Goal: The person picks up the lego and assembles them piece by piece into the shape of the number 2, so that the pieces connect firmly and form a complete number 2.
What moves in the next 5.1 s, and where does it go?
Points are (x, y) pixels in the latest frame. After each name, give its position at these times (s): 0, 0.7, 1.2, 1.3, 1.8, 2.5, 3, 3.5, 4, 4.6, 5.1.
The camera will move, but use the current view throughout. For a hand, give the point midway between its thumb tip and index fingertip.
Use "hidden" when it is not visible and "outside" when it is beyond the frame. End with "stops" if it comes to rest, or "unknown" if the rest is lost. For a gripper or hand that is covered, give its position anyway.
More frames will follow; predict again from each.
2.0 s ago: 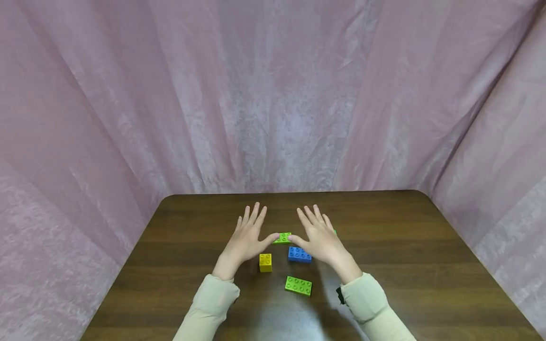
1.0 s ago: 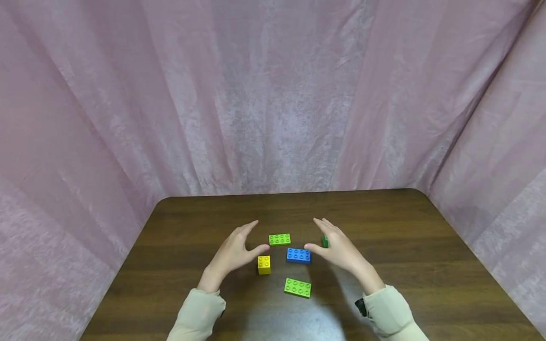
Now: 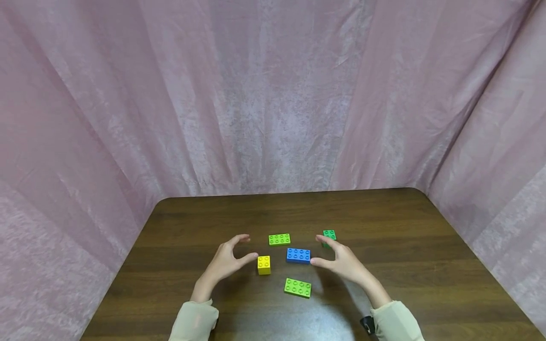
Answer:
yellow square lego brick: (264, 264) (264, 264) (264, 264) (264, 264) (264, 264) (264, 264) (263, 265) (265, 265) (272, 269) (280, 274) (283, 275)
left hand: (252, 244) (256, 256) (257, 260) (257, 260) (258, 263) (261, 264) (263, 266) (263, 266) (270, 271) (278, 275) (281, 276)
right hand: (311, 246) (305, 267) (303, 275) (303, 276) (300, 283) (298, 287) (297, 288) (297, 286) stops

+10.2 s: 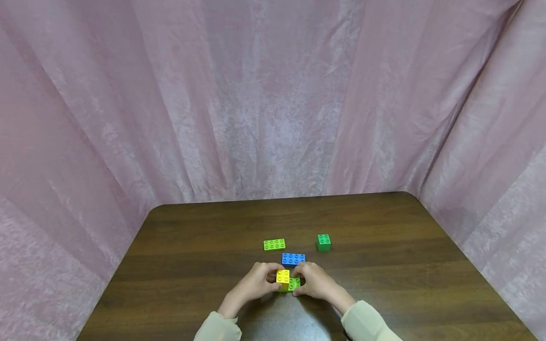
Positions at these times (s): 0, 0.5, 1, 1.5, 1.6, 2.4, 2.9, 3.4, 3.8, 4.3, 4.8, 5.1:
right hand: (290, 285) (290, 286) (290, 286) (290, 285) (290, 285) (290, 286) (290, 286) (290, 286) (290, 286) (290, 286) (295, 264) (297, 255)

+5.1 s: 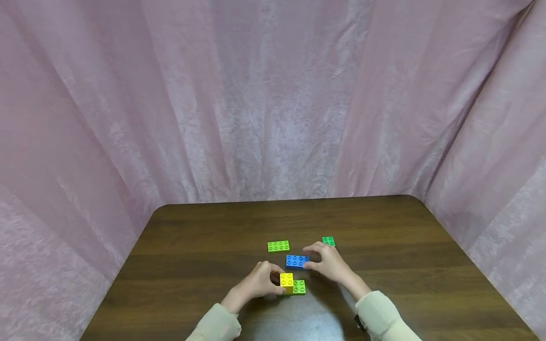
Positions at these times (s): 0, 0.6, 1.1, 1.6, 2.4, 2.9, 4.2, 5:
right hand: (301, 257) (303, 259) (303, 263) (303, 264) (302, 263) (303, 261) (306, 259) (302, 273)

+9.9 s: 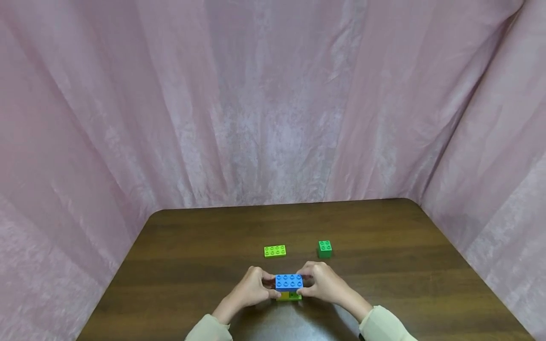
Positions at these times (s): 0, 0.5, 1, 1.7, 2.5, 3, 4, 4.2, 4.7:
dark green square lego brick: (324, 248) (324, 248) (324, 248) (324, 248) (324, 248) (324, 248) (324, 252) (323, 254) (316, 258)
right hand: (294, 283) (294, 282) (294, 281) (313, 251) (323, 245) (325, 249) (325, 252) (323, 253) (316, 253)

